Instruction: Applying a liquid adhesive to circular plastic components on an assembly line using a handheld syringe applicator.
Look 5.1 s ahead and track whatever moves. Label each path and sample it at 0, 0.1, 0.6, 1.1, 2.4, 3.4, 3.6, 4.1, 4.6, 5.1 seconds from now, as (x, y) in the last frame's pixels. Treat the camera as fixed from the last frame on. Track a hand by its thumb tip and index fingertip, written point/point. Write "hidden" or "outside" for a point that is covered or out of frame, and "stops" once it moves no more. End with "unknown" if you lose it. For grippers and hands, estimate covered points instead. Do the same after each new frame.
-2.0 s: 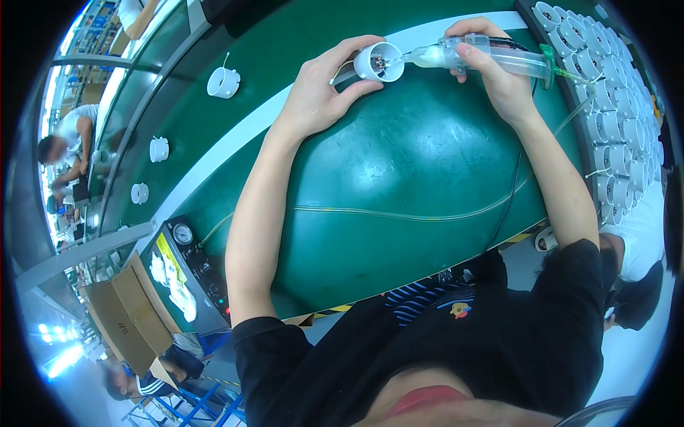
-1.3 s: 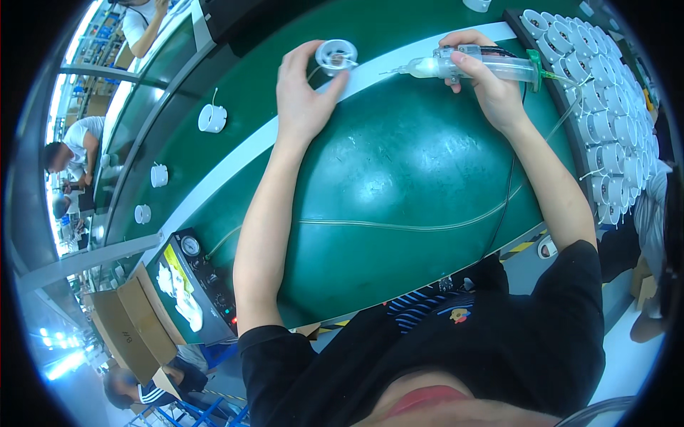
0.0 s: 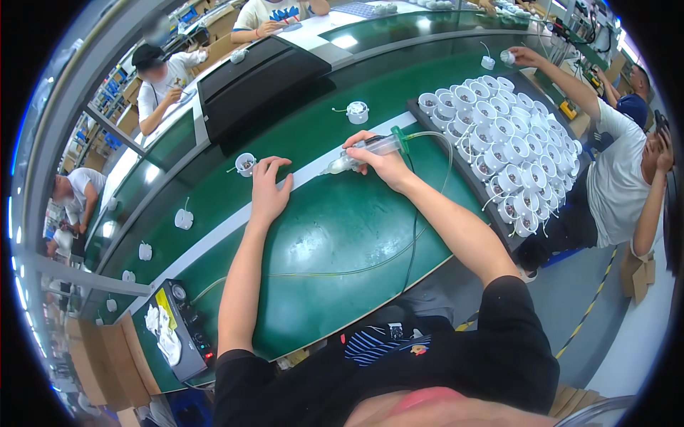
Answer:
clear glue syringe with green cap: (369, 151) (371, 149) (367, 148) (386, 126) (359, 161) (369, 150) (361, 158) (363, 164) (445, 127) (505, 201)
white round plastic housing with wire: (357, 112) (357, 112) (357, 112) (357, 112) (300, 203) (264, 186) (242, 180) (233, 182) stops
left hand: (289, 178)/(288, 165) (290, 178)/(288, 165) (283, 175)/(282, 163) (295, 171)/(302, 158) (311, 208)/(304, 179) (271, 185)/(259, 167) (245, 186)/(240, 168) (252, 192)/(236, 175) stops
right hand: (348, 152)/(346, 150) (350, 148)/(347, 146) (346, 147)/(342, 148) (385, 111)/(371, 115) (341, 161)/(335, 158) (351, 148)/(345, 145) (344, 156)/(340, 154) (346, 161)/(341, 158) (494, 212)/(543, 157) (536, 294)/(632, 285)

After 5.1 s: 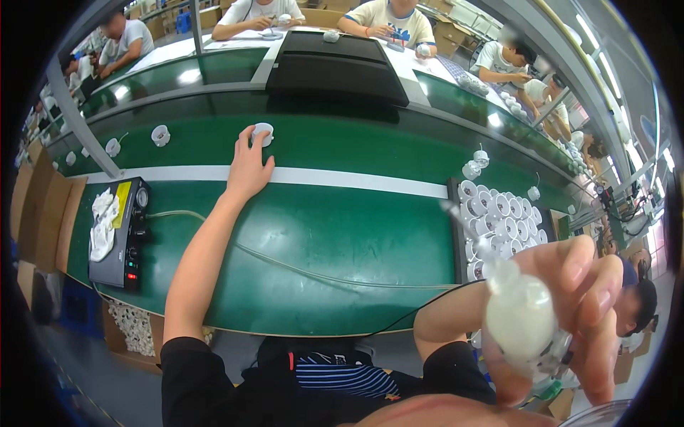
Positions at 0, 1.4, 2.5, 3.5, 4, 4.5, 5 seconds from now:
clear glue syringe with green cap: (524, 315) (508, 340) (484, 319) (489, 291) (470, 286) (492, 293) (546, 218)
white round plastic housing with wire: (262, 135) (272, 134) (266, 140) (129, 138) stops
white round plastic housing with wire: (471, 170) (471, 170) (471, 170) (471, 170) (471, 170) (471, 170) (365, 145)
left hand: (268, 158)/(265, 132) (266, 156)/(264, 131) (257, 150)/(255, 129) (269, 156)/(273, 134) (270, 157)/(275, 139) (271, 161)/(277, 143) (355, 152)/(367, 148)
right hand: (509, 397)/(586, 412) (518, 421)/(523, 413) (485, 393)/(505, 391) (501, 368)/(504, 349) (478, 391)/(472, 372) (482, 352)/(503, 353) (545, 254)/(576, 181)

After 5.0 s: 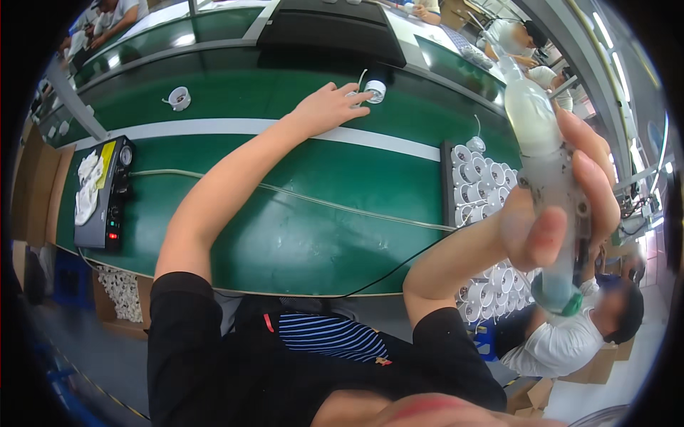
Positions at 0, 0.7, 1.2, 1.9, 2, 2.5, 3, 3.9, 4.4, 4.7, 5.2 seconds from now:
clear glue syringe with green cap: (547, 181) (444, 75) (439, 78) (447, 81) (459, 100) (475, 106) (456, 82) (448, 89) (489, 212) (459, 231) (488, 102)
white round plastic housing with wire: (351, 98) (320, 23) (302, 31) (197, 16) (226, 52) (118, 78) stops
white round plastic housing with wire: (375, 91) (375, 91) (375, 91) (375, 91) (375, 91) (272, 63) outside outside (264, 74) (170, 65) (170, 65)
white round plastic housing with wire: (476, 144) (476, 144) (476, 144) (476, 144) (476, 144) (476, 144) (476, 144) (476, 144) (476, 144) (476, 144) (389, 29)
left hand: (346, 111)/(360, 108) (343, 63)/(348, 18) (336, 72)/(346, 25) (289, 59)/(284, 29) (250, 75)/(241, 52) (276, 95)/(299, 78) (344, 65)/(348, 12) (340, 66)/(356, 20) (260, 90)/(259, 66) (350, 100)/(375, 92) (350, 76)/(356, 44)
right hand: (544, 225)/(584, 143) (432, 57)/(424, 38) (421, 60)/(420, 45) (439, 67)/(437, 40) (462, 97)/(455, 51) (456, 97)/(453, 55) (438, 67)/(430, 39) (415, 67)/(414, 46) (447, 265)/(437, 162) (400, 275)/(378, 193) (461, 102)/(451, 54)

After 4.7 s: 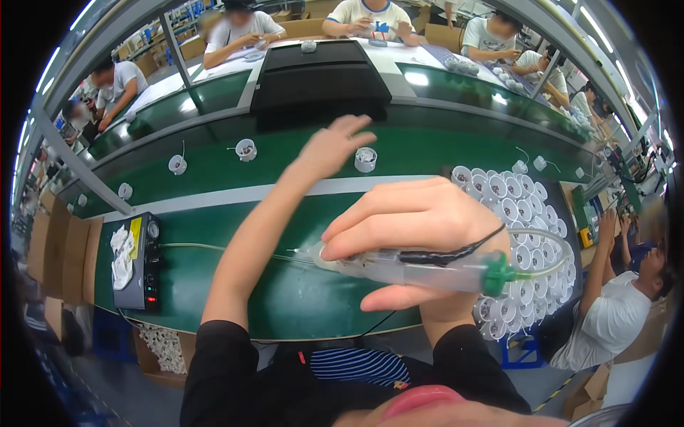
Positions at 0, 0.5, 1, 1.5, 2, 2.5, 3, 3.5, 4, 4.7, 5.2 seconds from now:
clear glue syringe with green cap: (417, 267) (431, 135) (387, 128) (384, 124) (370, 210) (412, 361) (407, 365) (472, 372) (492, 375) (425, 302) (340, 287)
white round plastic housing with wire: (366, 159) (318, 113) (248, 135) (249, 137) (273, 129) (262, 141) (263, 143) (266, 145) (258, 149) (244, 155) (244, 155)
left hand: (341, 150)/(361, 138) (329, 133)/(327, 102) (297, 146)/(302, 98) (301, 146)/(307, 105) (292, 139)/(281, 116) (269, 150)/(267, 129) (271, 152)/(270, 131) (272, 153)/(269, 132) (265, 143)/(260, 120) (369, 262)/(394, 236) (393, 160)/(421, 157)
right hand: (367, 313)/(340, 250) (402, 147)/(389, 100) (383, 123)/(370, 89) (369, 120)/(360, 96) (363, 257)/(331, 190) (401, 372)/(378, 371) (411, 379)/(380, 369) (399, 379)/(362, 368) (421, 377)/(397, 373) (393, 342)/(347, 318) (372, 342)/(344, 302)

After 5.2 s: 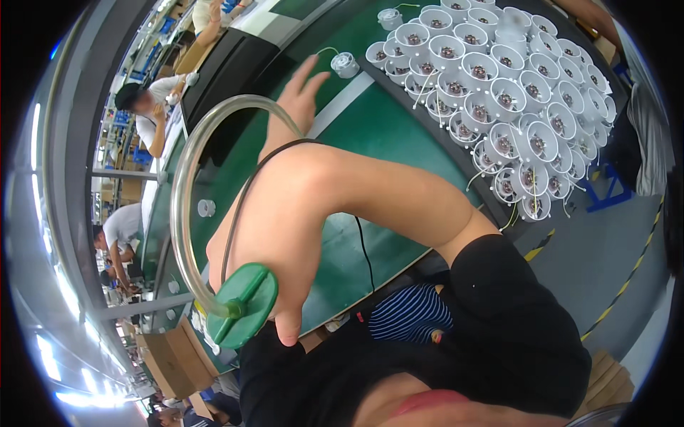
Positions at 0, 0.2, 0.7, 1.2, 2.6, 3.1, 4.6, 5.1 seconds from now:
clear glue syringe with green cap: (244, 304) (243, 273) (194, 177) (166, 198) (183, 185) (152, 193) (174, 182) (178, 172)
white round plastic housing with wire: (344, 64) (299, 80) (167, 159) (149, 251) (166, 233) (221, 177) (153, 275) (153, 275)
white round plastic housing with wire: (390, 18) (390, 18) hidden hidden hidden hidden (143, 239) (164, 228)
left hand: (307, 99)/(325, 75) (330, 82)/(357, 58) (209, 155)/(177, 136) (186, 220)/(159, 203) (199, 219)/(182, 199) (231, 174)/(217, 167) (183, 208)/(153, 194) (196, 209)/(173, 194)
right hand: (297, 337)/(274, 304) (294, 320)/(246, 280) (186, 261)/(160, 226) (154, 201)/(154, 180) (182, 197)/(167, 182) (154, 221)/(128, 145) (165, 191)/(160, 161) (170, 179)/(161, 154)

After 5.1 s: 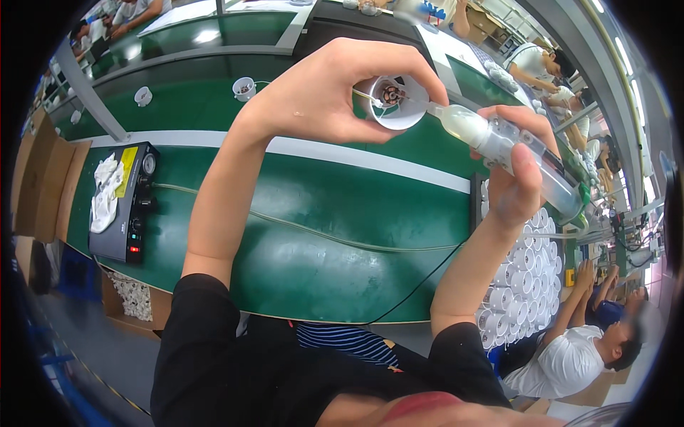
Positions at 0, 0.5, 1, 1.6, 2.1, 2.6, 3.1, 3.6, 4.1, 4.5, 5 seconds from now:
clear glue syringe with green cap: (511, 153) (508, 155) (534, 225) (568, 275) (545, 350) (527, 376) (521, 378) (515, 379) (519, 373) stops
white round plastic housing with wire: (394, 100) (390, 100) (437, 76) (352, 86) (350, 93) (380, 87) stops
left hand: (392, 128)/(429, 104) (389, 127)/(425, 103) (342, 96)/(346, 72) (301, 90)/(300, 71) (295, 91)/(299, 71) (331, 120)/(337, 117) (324, 113)/(331, 109) stops
right hand: (516, 153)/(498, 106) (501, 149)/(492, 109) (516, 248)/(505, 177) (535, 296)/(548, 305) (489, 403)/(479, 398) (474, 402)/(479, 388) (471, 400)/(469, 385) (460, 397)/(472, 385) (471, 392)/(461, 379) (466, 395)/(463, 381) (471, 403)/(478, 382)

